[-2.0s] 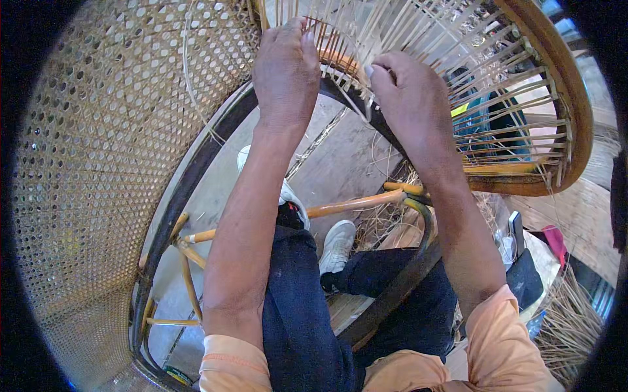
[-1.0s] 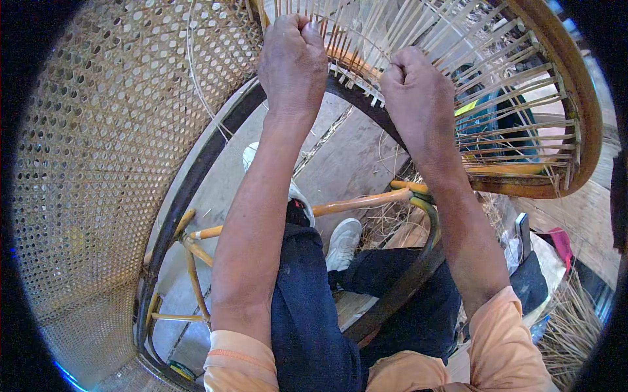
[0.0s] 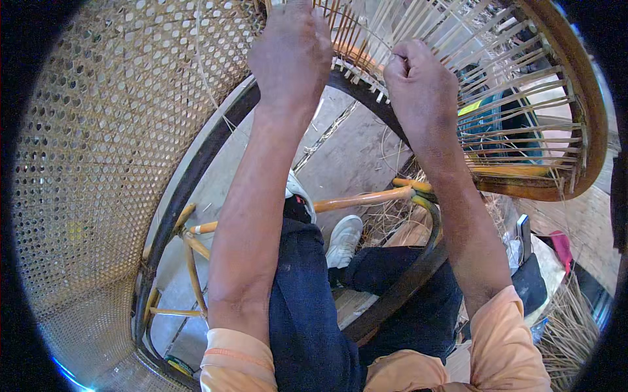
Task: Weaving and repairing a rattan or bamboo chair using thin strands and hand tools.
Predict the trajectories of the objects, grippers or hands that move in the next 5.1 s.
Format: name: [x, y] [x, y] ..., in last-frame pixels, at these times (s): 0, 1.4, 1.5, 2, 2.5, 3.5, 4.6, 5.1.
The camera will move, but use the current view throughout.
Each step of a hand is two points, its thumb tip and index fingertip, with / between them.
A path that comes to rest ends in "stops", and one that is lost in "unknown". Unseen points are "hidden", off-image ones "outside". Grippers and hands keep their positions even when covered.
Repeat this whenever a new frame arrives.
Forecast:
left hand: [315, 16]/outside [317, 31]/[309, 18] [314, 28]/[306, 17] [321, 22]/[312, 20] [320, 23]/[313, 23] [305, 22]/[295, 19] [313, 22]/[305, 1] [299, 34]/[287, 25]

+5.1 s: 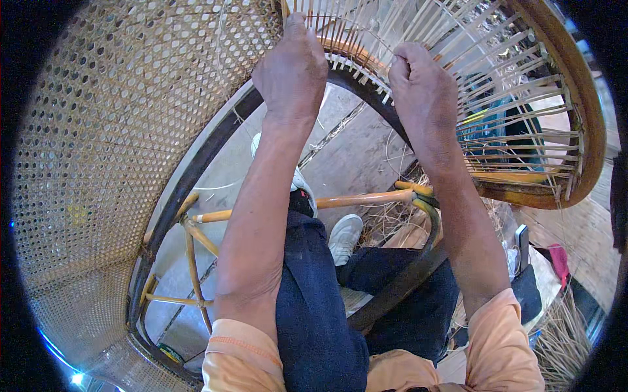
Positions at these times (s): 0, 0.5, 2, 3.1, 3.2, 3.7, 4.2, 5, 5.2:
thin rattan weaving strand: [348, 24] [348, 28] [344, 23] [342, 15] [338, 16] [339, 15] [335, 15] stops
left hand: [312, 33]/[301, 24] [316, 34]/[306, 27] [298, 15]/outside [286, 3]/outside [280, 8]/outside [270, 5]/outside [267, 12]/outside [274, 8]/outside [276, 8]/outside
right hand: [399, 60]/[398, 55] [399, 62]/[403, 59] [391, 60]/[391, 66] [383, 71]/[380, 70] stops

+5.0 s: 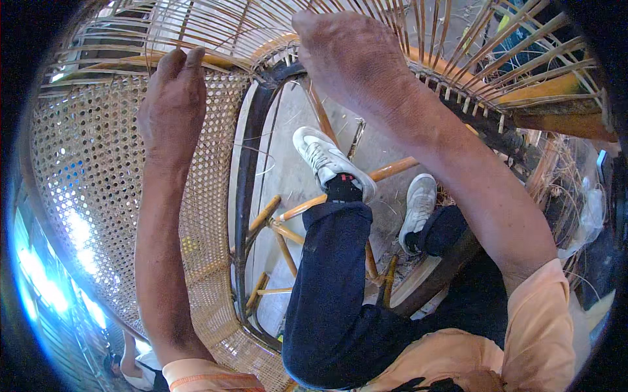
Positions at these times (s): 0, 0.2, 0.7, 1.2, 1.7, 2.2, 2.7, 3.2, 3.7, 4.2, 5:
thin rattan weaving strand: [231, 34] [230, 36] [220, 38] [217, 43] [221, 39] [183, 75] [194, 117] [189, 116] [189, 156] hidden hidden
left hand: [196, 69]/[198, 51] [197, 68]/[198, 52] [200, 53]/[194, 51] [202, 53]/[199, 52] [206, 57]/[203, 55] [220, 88]/[213, 89] [220, 137]/[221, 137] [208, 138]/[208, 138] [199, 175]/[201, 173] [199, 202]/[197, 195] [327, 223]/[310, 217]
right hand: [313, 46]/[312, 41] [312, 48]/[309, 42] [309, 44]/[313, 37] [307, 47]/[306, 44] [301, 45]/[301, 42] [309, 50]/[310, 45] [303, 53]/[302, 39] [313, 48]/[323, 45] [298, 47]/[304, 34] [468, 209]/[471, 195] [523, 300]/[532, 289]

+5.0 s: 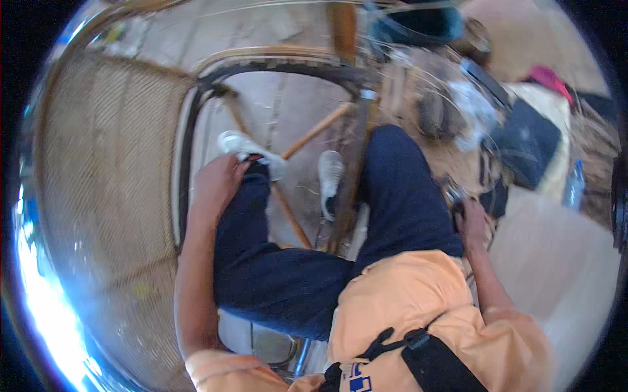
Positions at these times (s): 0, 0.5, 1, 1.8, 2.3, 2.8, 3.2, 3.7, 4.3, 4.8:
knife with dark wrapped handle: [455, 199] [447, 181] [299, 124] [226, 59] [217, 70] [221, 72] [219, 65] [214, 72] [236, 67] [266, 64]
left hand: [242, 165]/[231, 166] [219, 60]/[214, 70] [213, 58]/[209, 66] [183, 93]/[179, 100] [188, 89]/[188, 100] [181, 95]/[180, 107] [188, 84]/[183, 99] [189, 93]/[187, 84] [192, 82]/[189, 93] [190, 79]/[192, 92]
right hand: [460, 216]/[462, 200] [443, 158]/[441, 133] [291, 139]/[291, 120] [227, 73]/[235, 62] [220, 77]/[232, 71] [224, 81]/[232, 74] [215, 73]/[222, 65] [216, 81]/[228, 75] [239, 76]/[252, 71] [271, 76]/[282, 73]

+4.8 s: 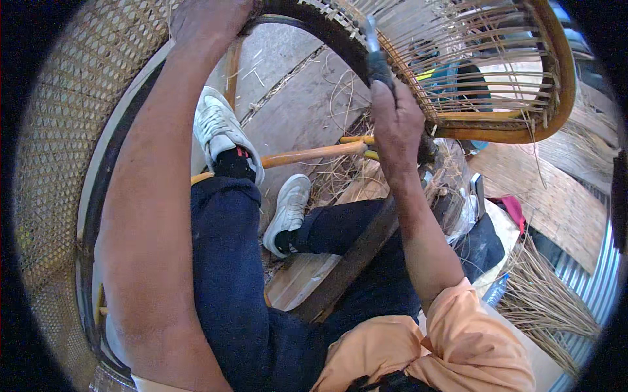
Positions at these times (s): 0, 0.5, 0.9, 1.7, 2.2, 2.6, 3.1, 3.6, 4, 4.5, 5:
thin rattan weaving strand: hidden hidden [195, 54] [177, 58] [175, 52] hidden hidden hidden hidden hidden hidden
knife with dark wrapped handle: [378, 64] [339, 27] [331, 18] [319, 16] [303, 21] [310, 25] [291, 17] [315, 27] [330, 29] [327, 29] [335, 31]
left hand: outside/[228, 1] outside/[222, 5] [292, 25]/[293, 2] [273, 7]/outside [257, 12]/outside [267, 19]/outside [256, 15]/outside [258, 14]/outside outside outside outside/[227, 3]
right hand: [377, 85]/[377, 88] [344, 48]/[351, 56] [342, 32]/[346, 27] [323, 21]/[320, 44] [289, 27]/[305, 49] [300, 33]/[309, 41] [282, 25]/[292, 32] [300, 37]/[314, 44] [324, 34]/[328, 44] [313, 37]/[331, 47] [315, 41]/[336, 41]

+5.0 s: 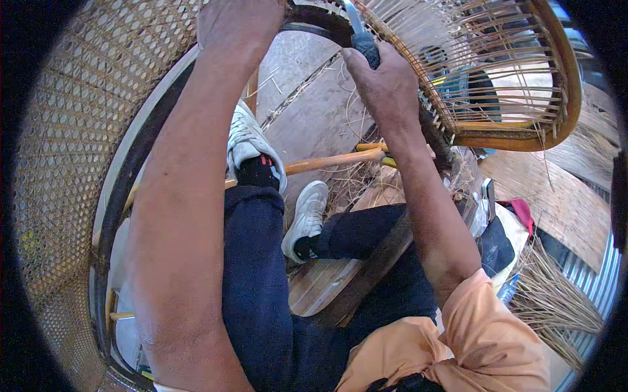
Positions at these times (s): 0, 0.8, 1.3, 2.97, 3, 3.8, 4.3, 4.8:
knife with dark wrapped handle: [363, 43] [337, 32] [333, 27] [370, 43] [370, 42] [357, 37] [395, 67] [399, 77]
left hand: outside/[253, 8] outside/[236, 9] outside/[234, 10] outside/[257, 3] outside/[256, 4] outside/[263, 2] outside/[261, 1] outside/[257, 2]
right hand: [346, 52]/[363, 52] [325, 44]/[340, 42] [319, 37]/[333, 32] [357, 52]/[362, 66] [357, 49]/[362, 62] [345, 44]/[346, 59] [388, 73]/[381, 82] [391, 83]/[382, 91]

